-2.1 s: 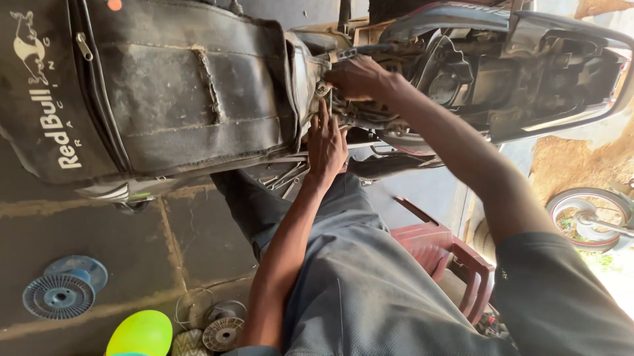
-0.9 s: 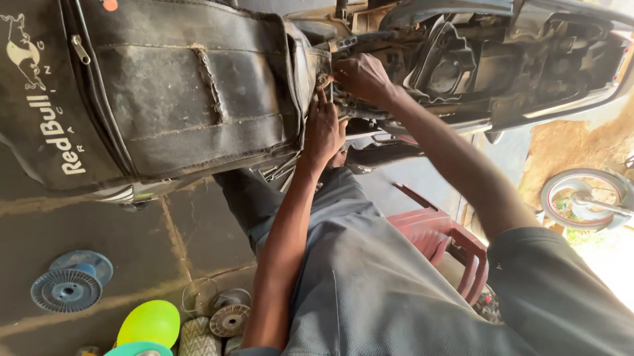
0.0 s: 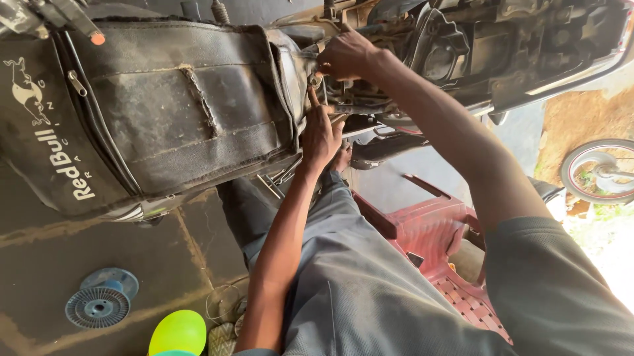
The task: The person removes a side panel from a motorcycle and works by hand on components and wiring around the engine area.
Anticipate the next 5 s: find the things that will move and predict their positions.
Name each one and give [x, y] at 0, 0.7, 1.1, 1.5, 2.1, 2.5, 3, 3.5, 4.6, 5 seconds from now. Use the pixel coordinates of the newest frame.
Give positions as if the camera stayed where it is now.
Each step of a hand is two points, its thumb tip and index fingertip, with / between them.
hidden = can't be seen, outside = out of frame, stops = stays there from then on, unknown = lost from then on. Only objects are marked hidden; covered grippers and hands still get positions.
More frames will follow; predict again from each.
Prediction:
silver combination wrench: [322, 71] [324, 77] [328, 82] [320, 74] [323, 89] [321, 75] [324, 77] [331, 75] [319, 76] [321, 81]
left hand: [343, 120]/[330, 109] [344, 114]/[307, 84] [340, 129]/[312, 94] [349, 131]/[322, 96] [341, 135]/[325, 98] [338, 110]/[308, 79] [335, 107]/[314, 85] [337, 107]/[310, 82] [321, 117]/[312, 112] [318, 111]/[319, 110]
right hand: [319, 72]/[324, 68] [321, 85]/[324, 67] [329, 90]/[339, 85] [321, 80]/[327, 67] [323, 91]/[331, 87] [322, 78]/[333, 66] [321, 83]/[324, 64] [333, 82]/[343, 77] [320, 79]/[334, 63] [322, 83]/[341, 66]

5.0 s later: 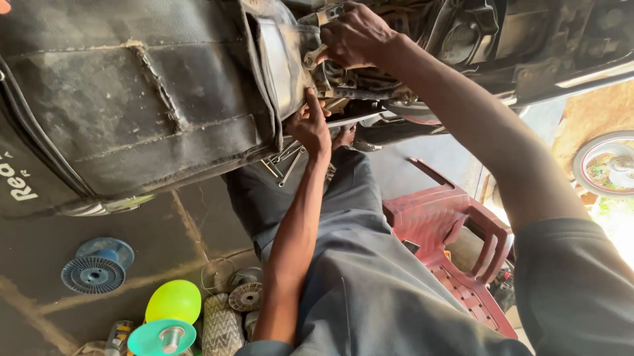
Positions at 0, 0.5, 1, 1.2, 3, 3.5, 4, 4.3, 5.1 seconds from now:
silver combination wrench: [318, 54] [320, 60] [322, 45] [312, 43] [320, 48] [320, 53] [323, 45] [325, 40] [321, 61]
right hand: [319, 58]/[342, 38] [319, 59]/[335, 55] [320, 53]/[348, 40] [312, 55]/[322, 29] [326, 53]/[336, 43] [330, 53]/[334, 53] [328, 65]/[330, 62] [333, 48]/[337, 37] [323, 65]/[330, 63]

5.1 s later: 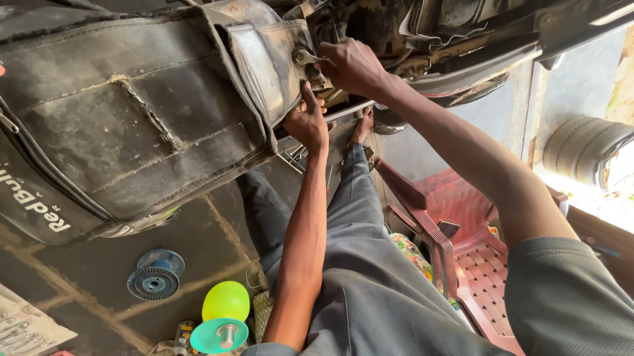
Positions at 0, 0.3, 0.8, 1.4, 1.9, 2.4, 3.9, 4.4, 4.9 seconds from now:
silver combination wrench: [316, 59] [310, 65] [316, 67] [317, 54] [317, 56] [310, 59] [312, 64] [305, 40] [323, 159]
left hand: [309, 86]/[316, 93] [308, 89]/[308, 83] [311, 87]/[314, 89] [322, 102]/[323, 109] [330, 82]/[306, 55] [325, 100]/[307, 57] [315, 97]/[300, 58] [312, 109]/[299, 67] [336, 89]/[309, 49]
right hand: [318, 63]/[325, 59] [309, 60]/[321, 72] [308, 56]/[320, 70] [327, 55]/[330, 51] [324, 56]/[332, 51] [313, 58]/[333, 58] [316, 62]/[333, 67] [325, 52]/[343, 58] [341, 160]/[342, 165]

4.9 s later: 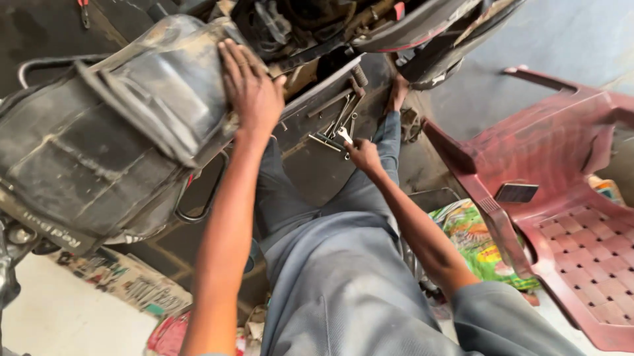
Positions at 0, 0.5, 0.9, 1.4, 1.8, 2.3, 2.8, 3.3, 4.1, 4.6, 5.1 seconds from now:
black and silver motorcycle side panel: [312, 92] [312, 92] [312, 92] [312, 92] [312, 92] [304, 103] [304, 98] [292, 94] [302, 88] [313, 82] [304, 98]
left hand: [286, 77]/[241, 46] [294, 90]/[247, 55] [301, 106]/[249, 58] [317, 147]/[299, 115] [298, 158]/[288, 145] [261, 138]/[270, 131] [266, 115]/[274, 119] [243, 113]/[260, 105] [259, 96]/[264, 96] [332, 94]/[322, 54] [333, 72]/[333, 30]
right hand: [345, 140]/[352, 144] [342, 149]/[345, 150] [334, 143]/[342, 143] [307, 95]/[307, 84] [262, 75]/[258, 59] [355, 85]/[363, 80] [349, 66]/[356, 52] [334, 67]/[348, 52] [333, 62]/[324, 66] [331, 66]/[326, 66] [326, 72]/[335, 54]

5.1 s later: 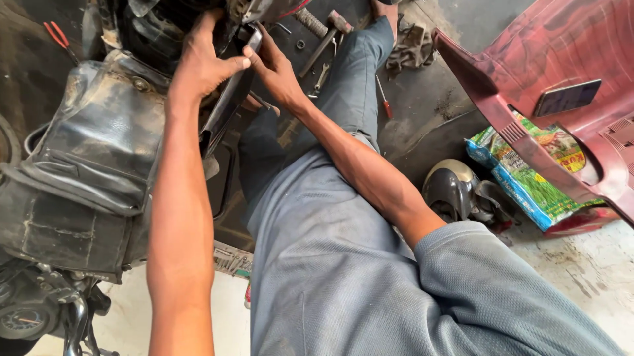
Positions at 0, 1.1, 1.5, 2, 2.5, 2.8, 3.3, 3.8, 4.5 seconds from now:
black and silver motorcycle side panel: [230, 97] [243, 52] [245, 55] [247, 68] [236, 94] [235, 86] [248, 86] [274, 60] [302, 58]
left hand: [248, 56]/[225, 8] [246, 50]/[226, 10] [252, 57]/[222, 15] [236, 53]/[214, 11] [205, 18]/[217, 30] [201, 10]/[209, 36] [204, 18]/[217, 43] [218, 36]/[222, 28] [209, 33]/[186, 10]
right hand: [249, 53]/[258, 23] [245, 51]/[247, 28] [262, 50]/[260, 40] [281, 19]/[271, 20] [302, 36]/[277, 37] [294, 20]/[266, 27] [302, 21]/[282, 20] [295, 9]/[278, 7] [315, 38]/[306, 39]

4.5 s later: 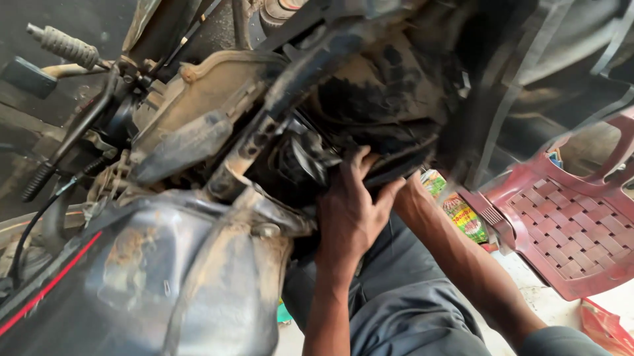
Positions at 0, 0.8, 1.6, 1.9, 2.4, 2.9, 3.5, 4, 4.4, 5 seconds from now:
black and silver motorcycle side panel: [396, 168] [401, 166] [342, 201] [342, 201] [342, 201] [343, 205] [353, 212] [354, 210] [355, 208] [357, 185]
left hand: [401, 179]/[365, 143] [385, 172]/[374, 145] [400, 188]/[376, 142] [408, 187]/[379, 137] [407, 193]/[381, 138] [396, 183]/[376, 143] [402, 184]/[374, 139] [367, 162]/[362, 131] [378, 145]/[387, 130] [422, 168]/[416, 157]
right hand: [391, 140]/[375, 136] [389, 140]/[377, 140] [390, 145]/[373, 146] [392, 158]/[379, 160] [399, 158]/[381, 159] [411, 184]/[397, 139] [418, 193]/[408, 142] [419, 188]/[408, 150] [421, 188]/[408, 151] [418, 194]/[408, 150]

